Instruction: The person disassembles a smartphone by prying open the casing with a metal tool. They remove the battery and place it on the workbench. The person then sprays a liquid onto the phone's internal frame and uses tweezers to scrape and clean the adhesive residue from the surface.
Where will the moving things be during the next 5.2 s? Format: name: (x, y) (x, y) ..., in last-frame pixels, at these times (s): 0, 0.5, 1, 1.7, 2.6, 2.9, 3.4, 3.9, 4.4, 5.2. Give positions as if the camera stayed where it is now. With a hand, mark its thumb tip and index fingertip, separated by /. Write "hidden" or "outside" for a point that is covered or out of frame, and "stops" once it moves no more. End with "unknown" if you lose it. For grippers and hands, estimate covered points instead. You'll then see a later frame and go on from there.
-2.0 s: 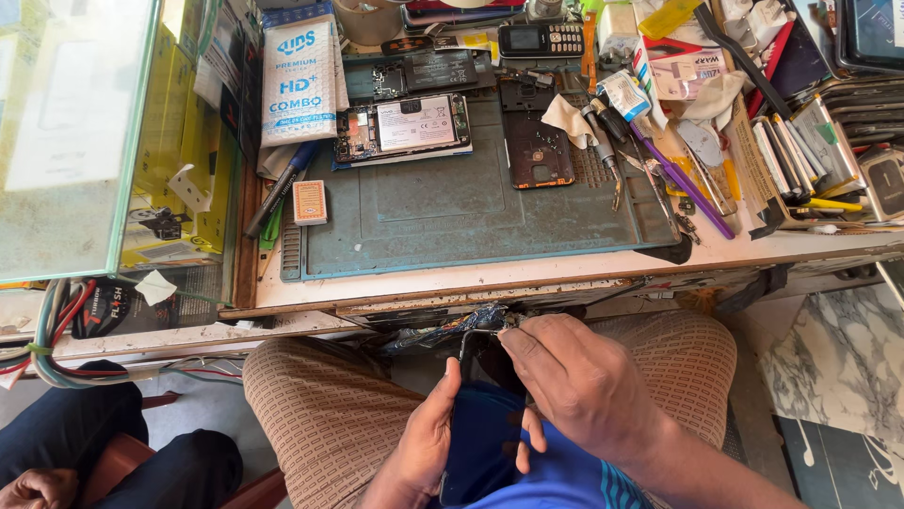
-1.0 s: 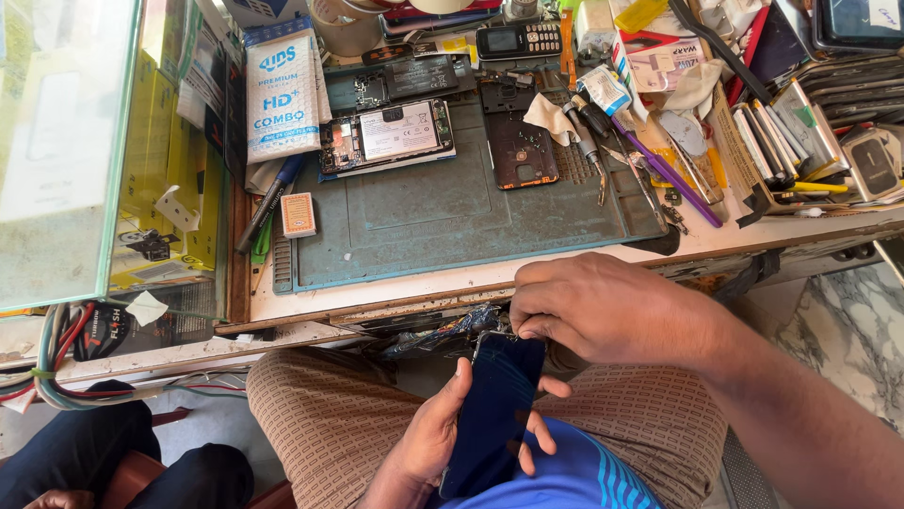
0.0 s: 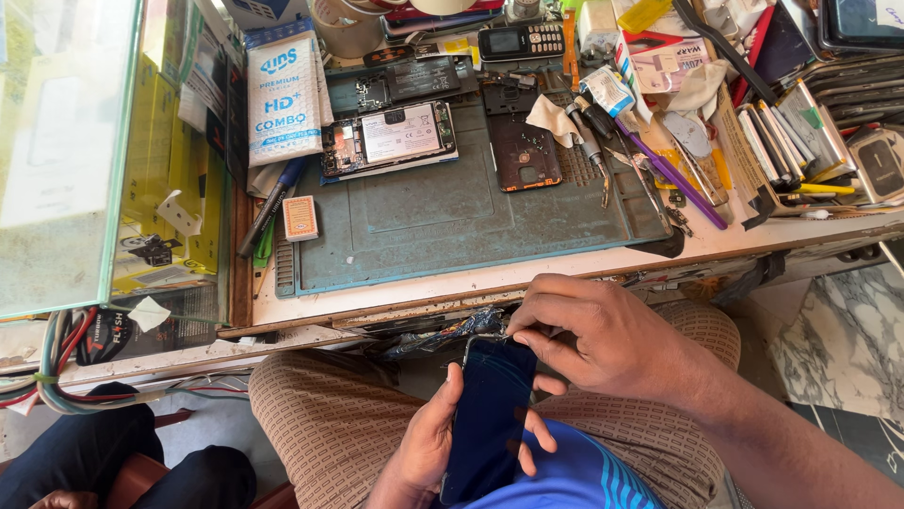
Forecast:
smartphone chassis frame: (486, 420) (485, 421) (484, 420) (451, 426) (380, 443) (410, 428) (453, 419) (450, 420) (451, 421) (459, 437)
smartphone display panel with flex cable: (487, 418) (486, 419) (486, 419) (451, 425) (382, 442) (410, 426) (453, 418) (450, 418) (452, 419) (459, 436)
thin metal pry tool: (644, 184) (644, 184) (644, 184) hidden hidden hidden hidden (646, 174) (698, 200) (540, 377)
left hand: (449, 359)/(541, 373) (451, 359)/(541, 368) (447, 358)/(541, 377) (397, 368)/(494, 354) (322, 399)/(436, 379) (353, 389)/(427, 342) (400, 378)/(471, 338) (402, 378)/(471, 336) (391, 375)/(474, 336) (404, 374)/(511, 382)
right hand: (525, 343)/(519, 331) (525, 344)/(522, 330) (514, 354)/(519, 336) (445, 283)/(453, 273) (155, 184)/(153, 179) (536, 209)/(529, 182) (627, 192)/(631, 180) (644, 196)/(661, 183) (696, 187)/(694, 188) (492, 371)/(491, 358)

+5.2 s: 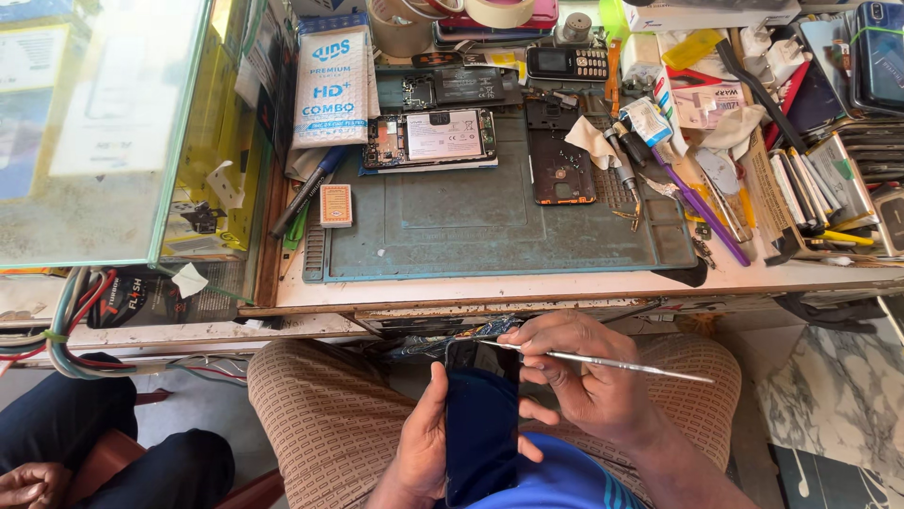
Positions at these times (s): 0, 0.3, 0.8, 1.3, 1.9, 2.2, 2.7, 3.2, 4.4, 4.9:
smartphone chassis frame: (482, 424) (486, 427) (497, 436) (504, 444) (508, 444) (508, 447) (509, 445) (507, 446) (476, 370) (450, 311)
smartphone display panel with flex cable: (482, 423) (487, 425) (499, 435) (506, 443) (511, 444) (511, 448) (512, 446) (509, 446) (480, 368) (454, 307)
thin metal pry tool: (596, 361) (593, 406) (595, 294) (563, 283) (547, 279) (552, 282) (558, 287) (540, 275) (641, 400) (603, 458)
left hand: (433, 358)/(535, 377) (438, 368)/(530, 388) (452, 373)/(544, 381) (466, 383)/(553, 376) (479, 386)/(559, 388) (483, 389)/(564, 398) (486, 386)/(564, 407) (481, 387)/(561, 399) (429, 326)/(491, 293) (422, 280)/(443, 249)
right hand: (530, 360)/(528, 347) (525, 375)/(528, 362) (541, 332)/(539, 333) (543, 315)/(539, 323) (540, 317)/(538, 327) (548, 325)/(543, 330) (548, 344)/(547, 348) (538, 333)/(537, 338) (561, 403)/(571, 380) (546, 428)/(555, 412)

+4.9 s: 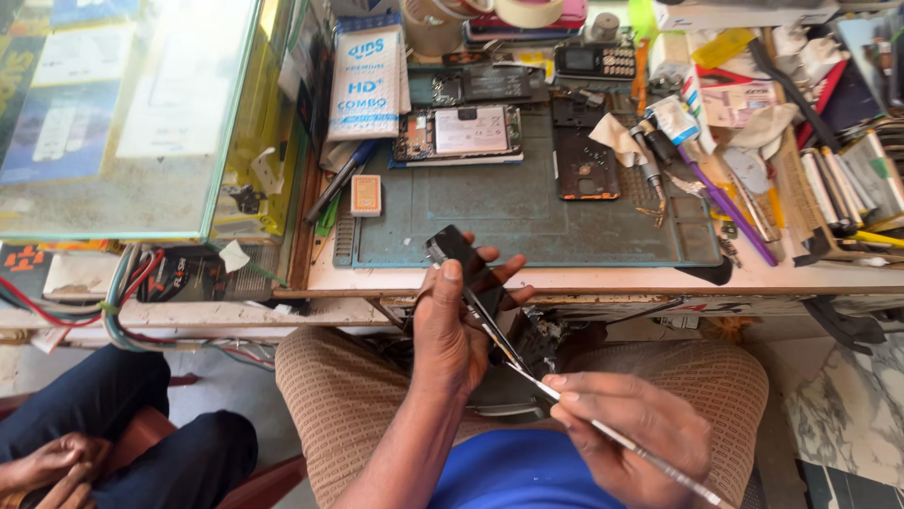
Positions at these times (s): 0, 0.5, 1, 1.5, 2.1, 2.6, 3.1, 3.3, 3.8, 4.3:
thin metal pry tool: (619, 438) (606, 427) (603, 418) (604, 428) (614, 423) (627, 428) (628, 442) (637, 423) (653, 407) (643, 396)
left hand: (448, 264)/(468, 238) (442, 263)/(447, 237) (442, 264)/(446, 237) (440, 263)/(447, 240) (436, 261)/(451, 243) (429, 261)/(450, 245) (431, 260)/(459, 248) (431, 258)/(461, 248) (421, 251)/(461, 246) (422, 249)/(462, 245)
right hand: (564, 409)/(572, 392) (559, 394)/(569, 378) (562, 391)/(572, 375) (567, 395)/(557, 379) (566, 392)/(580, 382) (582, 396)/(596, 390) (573, 399)/(574, 390) (583, 389)/(585, 382) (605, 383)/(618, 379) (594, 379)/(605, 370)

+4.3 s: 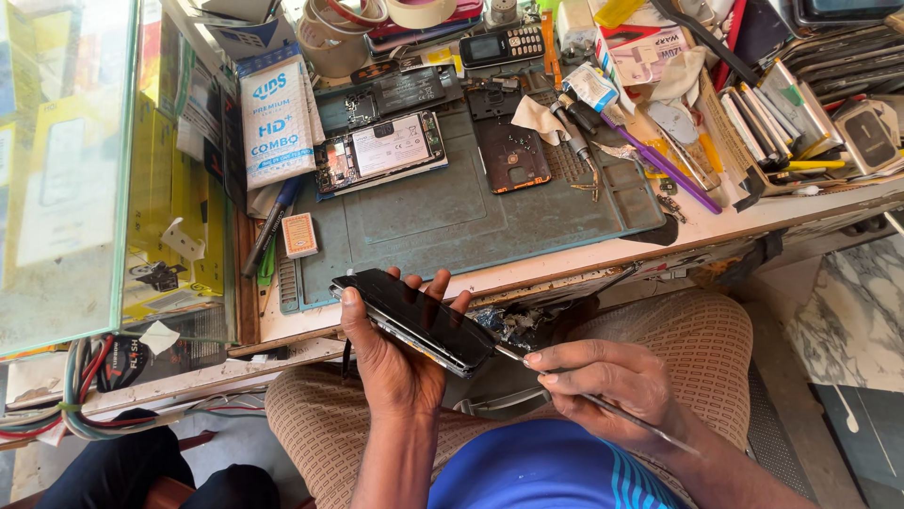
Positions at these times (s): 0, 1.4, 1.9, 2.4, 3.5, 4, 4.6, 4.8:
thin metal pry tool: (597, 400) (551, 412) (583, 402) (582, 395) (588, 397) (550, 404) (548, 403) (564, 406)
left hand: (345, 296)/(397, 274) (343, 296)/(392, 276) (348, 296)/(395, 277) (346, 297)/(393, 278) (329, 303)/(391, 273) (326, 308)/(392, 273) (329, 314)/(398, 277) (330, 321)/(398, 277)
right hand: (549, 390)/(555, 381) (515, 384)/(523, 382) (537, 393)/(547, 388) (532, 387)/(533, 377) (534, 379)/(525, 373) (509, 376)/(509, 370) (504, 367)/(510, 370) (523, 387)/(528, 385)

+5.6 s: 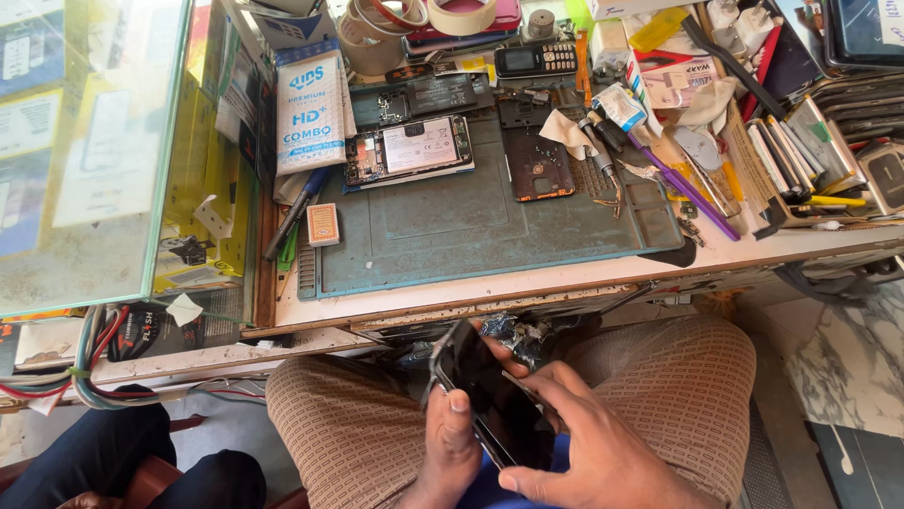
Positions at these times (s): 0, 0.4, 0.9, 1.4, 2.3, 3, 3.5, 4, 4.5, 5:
smartphone chassis frame: (489, 402) (505, 412) (516, 418) (510, 425) (500, 412) (460, 379) (429, 298) (424, 266) (448, 218) (444, 226)
smartphone display panel with flex cable: (499, 397) (517, 408) (538, 415) (566, 397) (584, 379) (655, 282) (655, 282) (645, 290) stops
thin metal pry tool: (534, 394) (552, 405) hidden hidden hidden (641, 409) (638, 397) (637, 403) stops
left hand: (455, 399)/(476, 323) (473, 408)/(497, 332) (472, 402)/(494, 339) (470, 400)/(496, 340) (467, 393)/(480, 332) (414, 358)/(452, 308) (353, 264)/(424, 234) (351, 249)/(402, 217) (404, 223)/(371, 191) (413, 237)/(377, 206)
right hand: (508, 481)/(509, 375) (518, 488)/(539, 388) (552, 484)/(565, 384) (587, 464)/(580, 386) (595, 448)/(593, 368) (733, 318)/(599, 300) (727, 315)/(603, 292) (712, 326)/(601, 298) stops

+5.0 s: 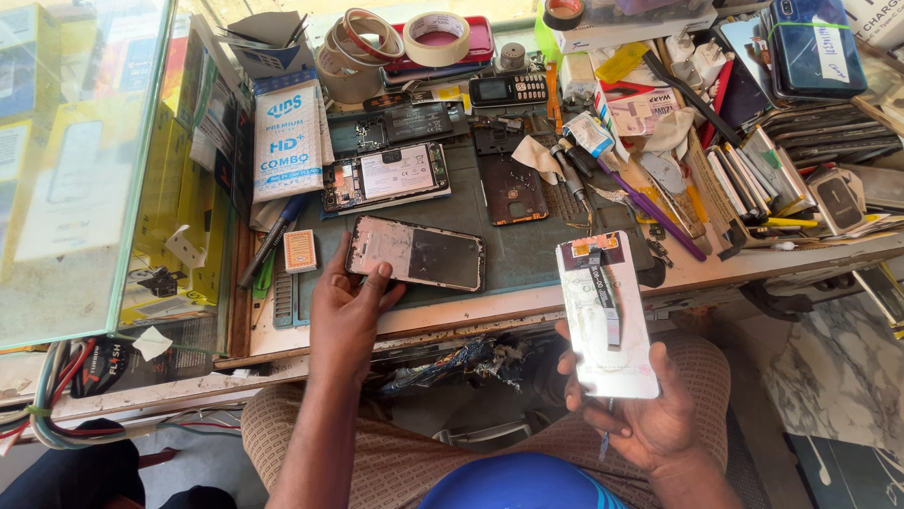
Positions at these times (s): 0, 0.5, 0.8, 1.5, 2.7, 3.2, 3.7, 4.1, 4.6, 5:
smartphone display panel with flex cable: (607, 315) (596, 316) (549, 325) (466, 367) (477, 373) (498, 372) (511, 383) (504, 379) stops
thin metal pry tool: (606, 428) (604, 425) (596, 395) (579, 322) outside outside hidden hidden hidden hidden
bundle of blue phones with green rubber band: (812, 48) (812, 48) (812, 48) (812, 48) (812, 48) (812, 48) (801, 44) (813, 43) (851, 49) (837, 36)
left hand: (385, 265)/(350, 234) (387, 268)/(348, 261) (394, 288)/(336, 258) (451, 394)/(452, 378) (482, 401)/(479, 368) (499, 397)/(490, 366) (510, 401)/(504, 376) (500, 397)/(496, 377) stops
right hand: (669, 345)/(573, 320) (668, 335)/(556, 334) (613, 343)/(528, 354) (556, 327)/(519, 326) outside outside/(903, 127) (769, 65)/(834, 50) (789, 79)/(839, 51) (835, 90)/(879, 71) (779, 98)/(808, 66)

